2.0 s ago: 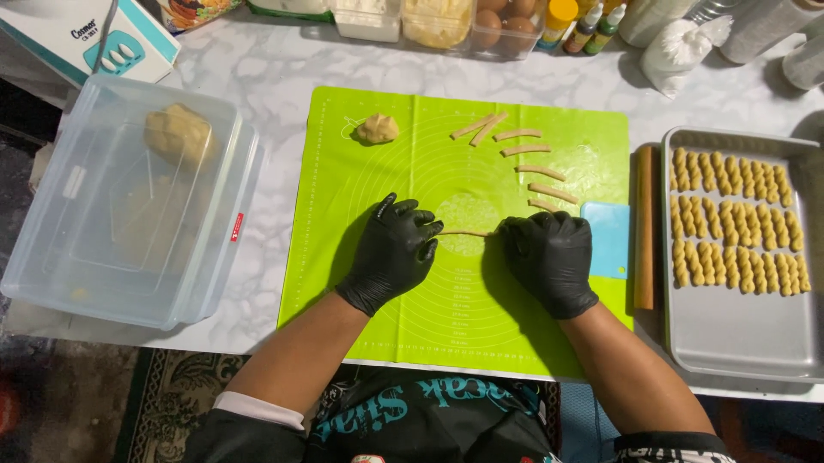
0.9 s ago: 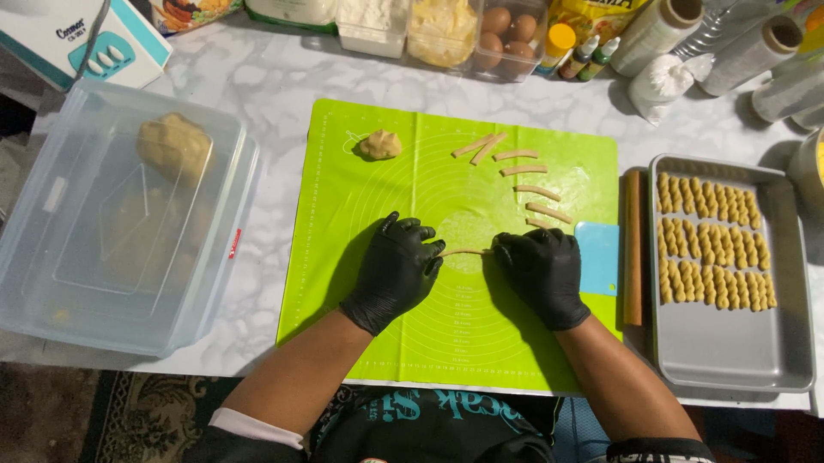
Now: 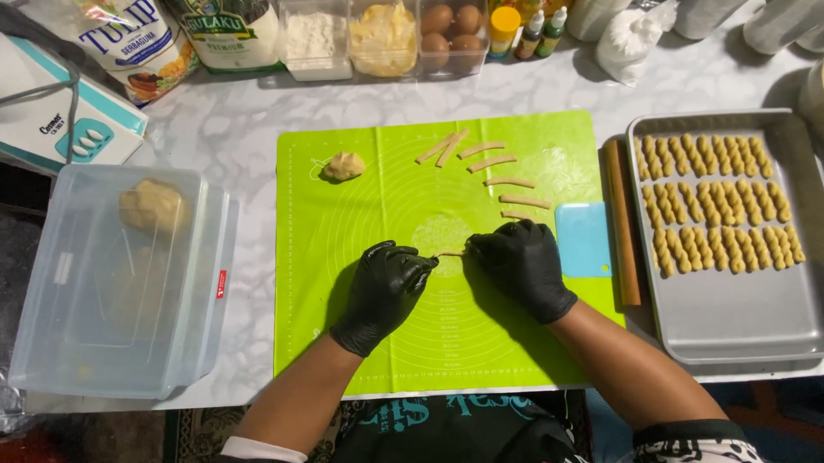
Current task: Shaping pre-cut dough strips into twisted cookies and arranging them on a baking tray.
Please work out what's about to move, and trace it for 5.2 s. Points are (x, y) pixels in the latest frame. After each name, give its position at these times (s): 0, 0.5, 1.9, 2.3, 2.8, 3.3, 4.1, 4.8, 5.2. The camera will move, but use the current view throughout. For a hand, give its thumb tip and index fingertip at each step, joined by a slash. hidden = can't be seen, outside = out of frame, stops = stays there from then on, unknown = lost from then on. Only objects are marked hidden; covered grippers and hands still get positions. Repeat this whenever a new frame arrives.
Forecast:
dough strip (twisted cookie): (451, 253) (444, 237) (446, 242) (445, 241) (446, 234) (447, 235) (452, 231) (452, 234) (443, 236)
left hand: (430, 269)/(424, 269) (444, 239)/(446, 221) (443, 242)/(440, 217) (440, 240)/(446, 226) (436, 229)/(439, 224) (440, 239)/(441, 224) (442, 234)/(440, 229) (441, 237)/(441, 230) (443, 239)/(437, 240)
right hand: (473, 253)/(470, 246) (457, 242)/(455, 232) (470, 221)/(454, 219) (463, 234)/(458, 243) (463, 237)/(458, 230) (465, 229)/(462, 229) (467, 227)/(465, 215) (459, 243)/(459, 221) (459, 240)/(446, 233)

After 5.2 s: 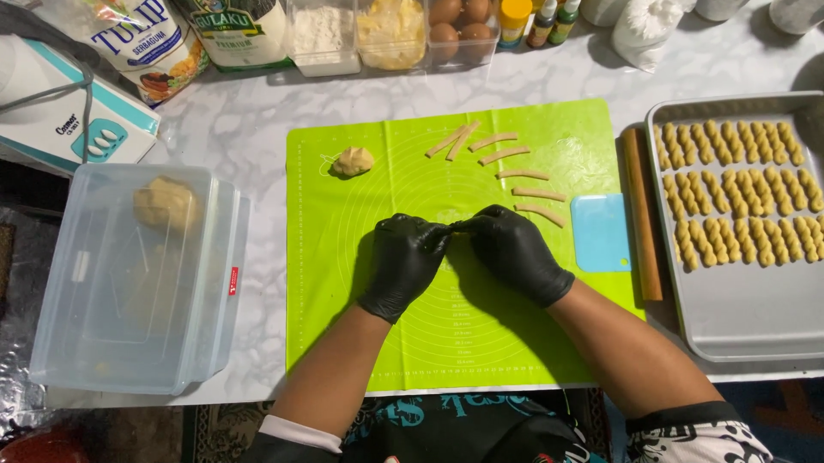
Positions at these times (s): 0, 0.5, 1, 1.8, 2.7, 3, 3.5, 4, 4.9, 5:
left hand: (453, 233)/(447, 235) (437, 239)/(439, 239) (436, 233)/(434, 236) (436, 227)/(435, 225) (436, 235)/(439, 229) (435, 235)/(438, 227) (439, 231)/(437, 230) (428, 234)/(436, 224) (426, 236)/(443, 214) (425, 235)/(441, 212)
right hand: (469, 235)/(456, 228) (465, 235)/(462, 229) (464, 235)/(464, 229) (465, 236)/(465, 229) (477, 243)/(478, 231) (470, 240)/(473, 228) (470, 237)/(473, 228) (493, 238)/(489, 218) (454, 237)/(457, 235) (458, 233)/(462, 228)

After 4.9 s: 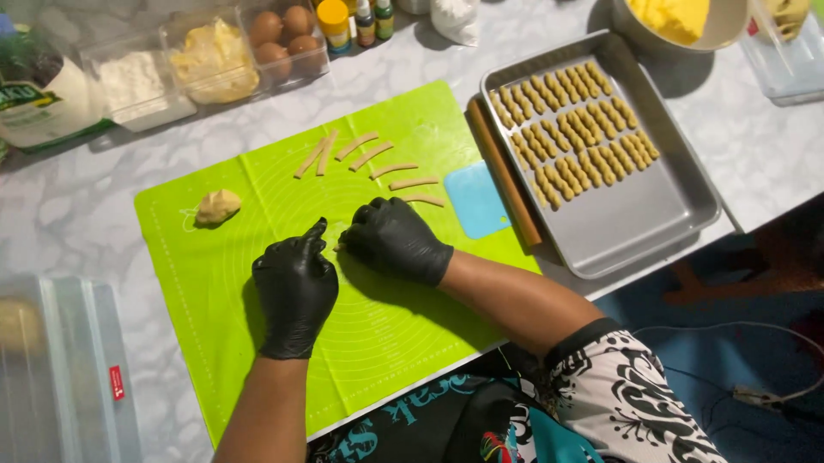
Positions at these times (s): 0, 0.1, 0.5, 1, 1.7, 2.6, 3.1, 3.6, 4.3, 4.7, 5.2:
dough strip (twisted cookie): (340, 246) (341, 244) (483, 196) (557, 220) (554, 227) (554, 227) (554, 227) hidden hidden hidden hidden
dough strip: (424, 199) (424, 199) (424, 199) (424, 199) (424, 199) (424, 199) (424, 199) (409, 200) (334, 246) (341, 256) (346, 255)
left hand: (314, 259)/(324, 231) (312, 258)/(320, 231) (304, 262)/(306, 221) (311, 261)/(297, 209) (311, 261)/(297, 208) (309, 257)/(280, 204) (301, 262)/(295, 225) (301, 263)/(299, 230) (329, 256)/(322, 244) (327, 269)/(320, 257) (314, 270)/(309, 259)
right hand: (347, 249)/(350, 246) (347, 244)/(350, 238) (489, 197)/(480, 199) (565, 220)/(566, 217) (558, 238)/(559, 227) (561, 240)/(563, 202) (438, 210)/(432, 199) (424, 211)/(427, 208) (347, 243)/(341, 235) (365, 252)/(362, 242) (378, 250)/(376, 236)

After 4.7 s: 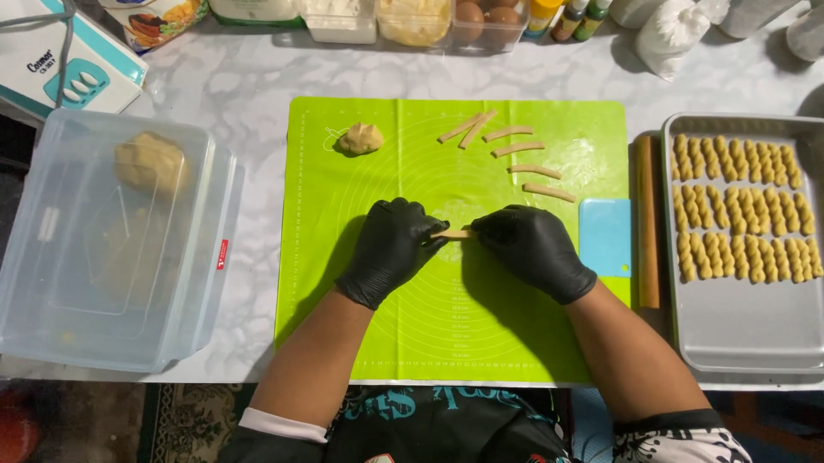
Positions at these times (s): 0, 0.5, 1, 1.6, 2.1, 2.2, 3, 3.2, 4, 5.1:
left hand: (439, 241)/(439, 228) (428, 237)/(430, 225) (433, 239)/(431, 234) (442, 230)/(424, 243) (444, 233)/(430, 241) (442, 234)/(430, 242) (439, 238)/(429, 246) (436, 238)/(427, 245) (437, 239)/(435, 237) (457, 238)/(453, 240)
right hand: (479, 241)/(479, 230) (492, 244)/(493, 230) (485, 247)/(487, 239) (445, 238)/(449, 238) (455, 235)/(459, 239) (453, 236)/(458, 239) (470, 239)/(472, 239) (470, 238)/(472, 240) (493, 243)/(493, 240) (472, 241)/(478, 239)

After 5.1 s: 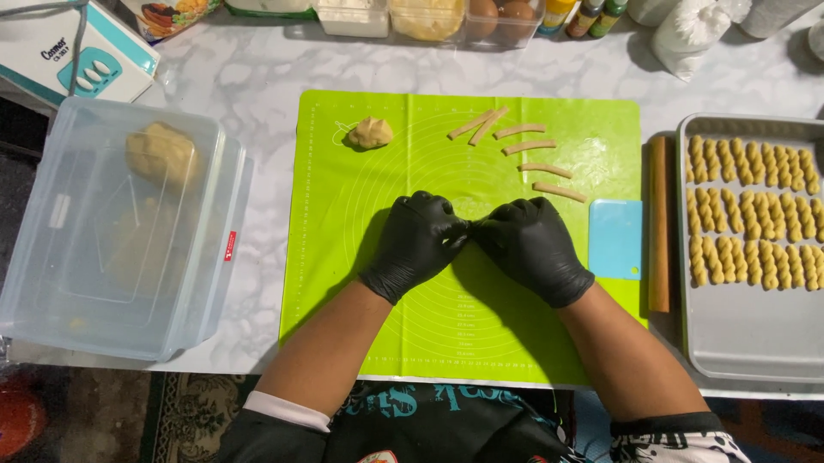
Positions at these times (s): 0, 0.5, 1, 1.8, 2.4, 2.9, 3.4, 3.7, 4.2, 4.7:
left hand: (464, 235)/(461, 237) (459, 230)/(447, 238) (447, 231)/(443, 235) (463, 255)/(467, 206) (465, 263)/(469, 208) (454, 261)/(460, 204) (462, 305)/(468, 248) (462, 284)/(469, 226) (465, 275)/(471, 219) (462, 275)/(470, 219)
right hand: (480, 238)/(485, 237) (473, 236)/(479, 235) (492, 236)/(491, 234) (476, 258)/(473, 218) (472, 271)/(480, 215) (488, 268)/(493, 209) (475, 312)/(477, 255) (477, 289)/(480, 234) (469, 282)/(473, 226) (472, 282)/(472, 228)

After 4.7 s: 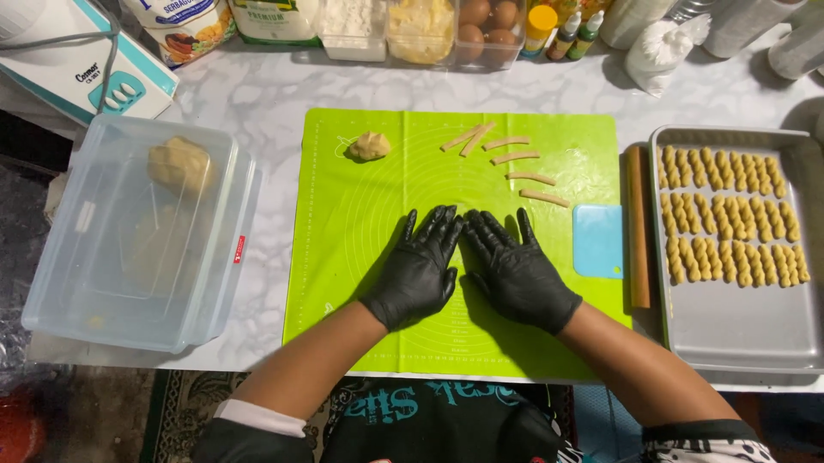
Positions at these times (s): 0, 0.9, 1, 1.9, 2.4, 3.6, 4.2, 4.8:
dough strip: hidden (468, 252) (468, 251) (470, 244) (471, 242) (466, 231) (465, 243) (469, 243)
left hand: (455, 272)/(462, 221) (456, 307)/(462, 254) (455, 296)/(462, 244) (455, 304)/(458, 250) (455, 302)/(456, 247) (432, 236)/(436, 227) (429, 238)/(432, 224) (422, 263)/(434, 228)
right hand: (465, 280)/(464, 230) (473, 318)/(474, 262) (470, 301)/(476, 244) (482, 316)/(485, 257) (477, 312)/(485, 252) (505, 231)/(509, 227) (510, 261)/(508, 251) (506, 284)/(505, 251)

